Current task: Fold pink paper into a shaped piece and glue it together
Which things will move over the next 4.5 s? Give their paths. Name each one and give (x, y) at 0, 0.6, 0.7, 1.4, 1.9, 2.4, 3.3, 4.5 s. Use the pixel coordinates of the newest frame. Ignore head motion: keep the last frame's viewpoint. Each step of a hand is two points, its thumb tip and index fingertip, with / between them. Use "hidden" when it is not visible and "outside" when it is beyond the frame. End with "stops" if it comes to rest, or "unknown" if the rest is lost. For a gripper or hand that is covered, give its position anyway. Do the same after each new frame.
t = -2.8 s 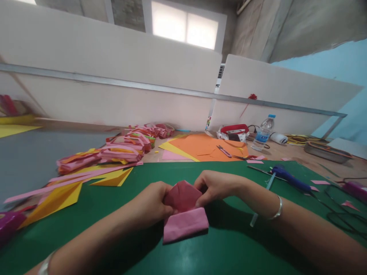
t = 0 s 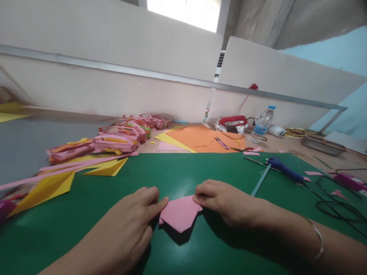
folded pink paper piece: (181, 213) (186, 202) (187, 205) (184, 200) (185, 202) (185, 206) (185, 209) (180, 198)
left hand: (160, 218)/(165, 225) (173, 197)/(169, 204) (173, 198)/(169, 207) (172, 195)/(172, 201) (170, 194)/(175, 199) (171, 193)/(179, 199) (167, 204)/(175, 211) (166, 208)/(182, 186)
right hand: (207, 209)/(195, 209) (195, 212)/(204, 196) (196, 221)/(204, 198) (198, 195)/(202, 198) (200, 193)/(198, 196) (200, 193)/(194, 198) (194, 200)/(203, 205) (200, 191)/(193, 192)

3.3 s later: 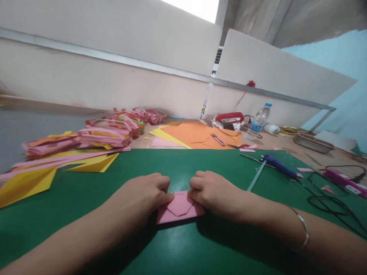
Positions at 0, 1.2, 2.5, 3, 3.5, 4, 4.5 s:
folded pink paper piece: (180, 207) (174, 195) (185, 185) (188, 190) (185, 195) (188, 200) (188, 205)
left hand: (160, 202)/(169, 209) (159, 206)/(176, 183) (170, 179)/(166, 168) (180, 204)/(183, 181) (165, 194)/(163, 203) (165, 203)/(176, 190) (166, 205)/(176, 200)
right hand: (190, 197)/(198, 202) (195, 188)/(189, 189) (210, 202)/(204, 177) (203, 196)/(197, 182) (202, 195)/(192, 183) (205, 201)/(193, 194) (201, 197)/(192, 194)

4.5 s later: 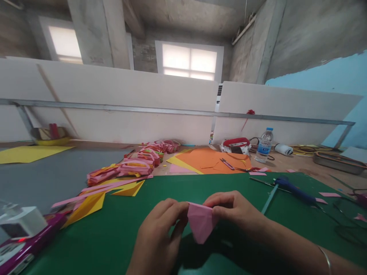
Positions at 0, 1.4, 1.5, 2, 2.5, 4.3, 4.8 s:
folded pink paper piece: (201, 221) (190, 231) (191, 230) (195, 220) (195, 213) (195, 211) (198, 211)
long pink paper strip: (93, 193) (93, 193) (93, 193) (93, 193) (93, 193) (93, 193) (103, 193)
left hand: (184, 219)/(192, 216) (196, 237)/(200, 212) (197, 236)/(202, 212) (200, 223)/(207, 206) unknown
right hand: (210, 214)/(204, 212) (213, 221)/(208, 218) (214, 221)/(209, 217) (219, 215)/(211, 209) (216, 211)/(210, 208) unknown

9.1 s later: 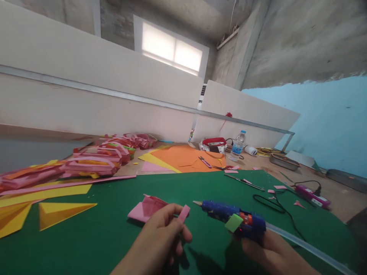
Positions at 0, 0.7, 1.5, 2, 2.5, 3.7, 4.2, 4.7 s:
folded pink paper piece: (146, 209) (146, 209) (146, 209) (146, 209) (161, 209) (158, 206) (159, 209) (153, 203)
long pink paper strip: (183, 216) (185, 218) (187, 214) (204, 227) (185, 195) (183, 212) (181, 214) (175, 214)
blue hot glue gun: (232, 216) (231, 224) (242, 193) (258, 191) stops
left hand: (190, 214)/(189, 219) (195, 211)/(192, 226) (194, 208)/(188, 226) (186, 195)/(180, 206) (162, 226)/(172, 217) (169, 222)/(174, 214) (173, 226)/(174, 213) (171, 215)/(170, 207)
right hand: (240, 244)/(227, 235) (237, 251)/(227, 241) (253, 201)/(243, 193) (208, 200)/(199, 194) (188, 196)/(193, 205) (189, 213)/(194, 219) (186, 218)/(191, 222) (181, 215)/(180, 223)

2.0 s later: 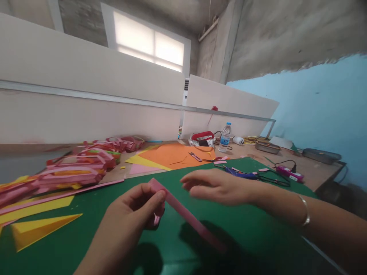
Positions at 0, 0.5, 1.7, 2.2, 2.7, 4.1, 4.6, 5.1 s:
folded pink paper piece: (156, 219) (153, 209) (155, 204) (156, 206) (151, 202) (145, 203) (147, 200) (132, 187)
long pink paper strip: (188, 216) (172, 191) (172, 207) (170, 209) (164, 210) (207, 197) (209, 191) (209, 181)
left hand: (169, 191)/(165, 202) (152, 224)/(162, 213) (159, 218)/(164, 211) (162, 222)/(164, 210) (160, 212)/(159, 205) (158, 213)/(160, 212) (163, 210)/(163, 206) (151, 190)/(145, 189)
right hand: (192, 191)/(184, 187) (174, 191)/(180, 199) (178, 207)/(183, 211) (175, 212)/(180, 215) (170, 210)/(170, 218) (168, 211)/(168, 217) (168, 207)/(170, 211) (166, 216)/(162, 220)

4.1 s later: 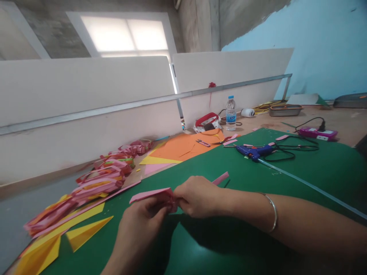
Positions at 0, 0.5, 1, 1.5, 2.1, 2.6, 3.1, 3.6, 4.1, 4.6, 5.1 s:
folded pink paper piece: (158, 199) (158, 196) (137, 189) (152, 194) (155, 195) (154, 200) (148, 194) (146, 190) (147, 189) (151, 192) (157, 186)
long pink paper strip: (218, 181) (218, 175) (214, 166) (165, 161) (169, 141) (189, 215) (166, 227) (160, 237) (165, 188) (171, 194) (169, 190)
left hand: (171, 206)/(174, 204) (174, 203)/(176, 198) (155, 188)/(152, 187) unknown
right hand: (180, 202)/(183, 206) (180, 198)/(184, 201) (166, 216)/(164, 219) (173, 184)/(169, 184) (175, 181)/(169, 180) (174, 185)/(163, 187) (170, 186)/(159, 189) (171, 184)/(172, 186) (173, 185)/(175, 189) (176, 187)/(180, 194) (180, 173)/(183, 180)

